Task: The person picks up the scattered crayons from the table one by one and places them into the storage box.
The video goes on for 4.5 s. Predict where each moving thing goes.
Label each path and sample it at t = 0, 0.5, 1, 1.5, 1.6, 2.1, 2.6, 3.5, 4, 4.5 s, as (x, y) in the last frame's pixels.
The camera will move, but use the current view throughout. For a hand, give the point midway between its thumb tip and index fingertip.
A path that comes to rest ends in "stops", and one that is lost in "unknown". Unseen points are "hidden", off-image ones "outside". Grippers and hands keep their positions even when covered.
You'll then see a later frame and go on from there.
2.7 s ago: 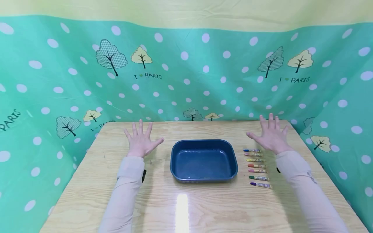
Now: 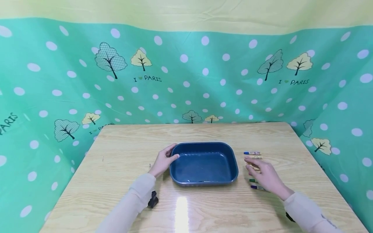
blue crayon: (252, 153) (252, 153) (252, 153) (252, 153) (252, 153) (251, 154) (251, 152) (249, 149) (244, 141) (227, 143)
right hand: (244, 163) (247, 166) (254, 152) (254, 147) (254, 148) (249, 152) (250, 153) (248, 149) (243, 143) (226, 144)

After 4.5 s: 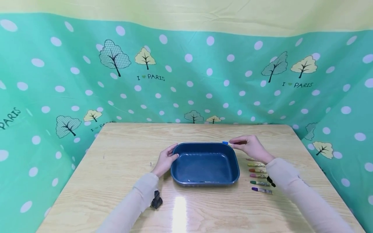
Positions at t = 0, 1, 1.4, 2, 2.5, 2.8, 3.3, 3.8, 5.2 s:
blue crayon: (230, 144) (209, 151) (208, 155) stops
right hand: (229, 145) (207, 152) (205, 154) (204, 155) (204, 153) (204, 150) (215, 141) (241, 141) (253, 160)

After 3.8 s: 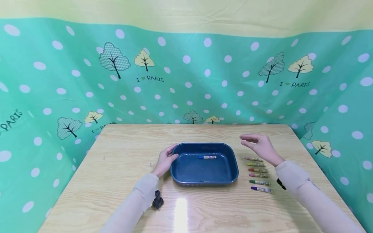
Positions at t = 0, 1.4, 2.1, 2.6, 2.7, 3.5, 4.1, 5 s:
pale peach crayon: (254, 159) (252, 158) (252, 148) (238, 142) (232, 142) (206, 151) (207, 153) (209, 155)
right hand: (240, 140) (251, 159) (250, 148) (236, 142) (230, 143) (205, 152) stops

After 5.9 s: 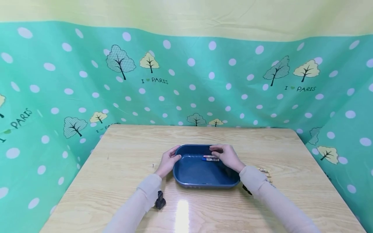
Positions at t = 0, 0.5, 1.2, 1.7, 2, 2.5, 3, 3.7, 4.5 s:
yellow crayon: (261, 170) (261, 170) (261, 170) (261, 170) (258, 169) (257, 168) (256, 166) (241, 149) (211, 155)
right hand: (209, 151) (229, 147) (250, 156) (257, 164) (257, 167) (256, 169) (255, 167) (240, 150) (210, 155)

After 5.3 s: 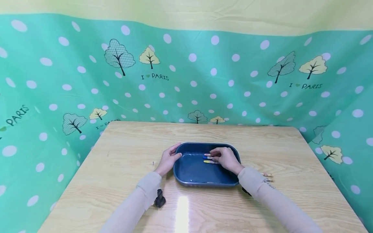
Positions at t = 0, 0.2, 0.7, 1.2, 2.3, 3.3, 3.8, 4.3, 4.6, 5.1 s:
orange-red crayon: (265, 174) (265, 174) (265, 174) (265, 174) (265, 174) (261, 171) (257, 155) (242, 145) (231, 144) (218, 151)
right hand: (210, 156) (209, 155) (208, 155) (211, 152) (264, 164) (261, 171) (259, 156) (244, 145) (232, 144) (219, 151)

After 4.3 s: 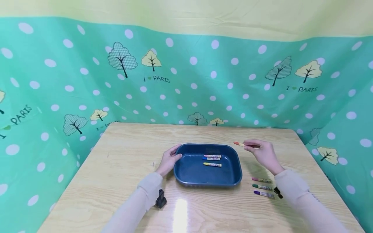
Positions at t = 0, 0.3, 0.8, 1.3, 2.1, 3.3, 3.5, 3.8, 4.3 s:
orange-red crayon: (242, 145) (231, 144) (218, 151) (212, 154) (212, 161) stops
right hand: (243, 146) (232, 145) (219, 151) (212, 154) (209, 154) (231, 145) (242, 148) (253, 156) (262, 167)

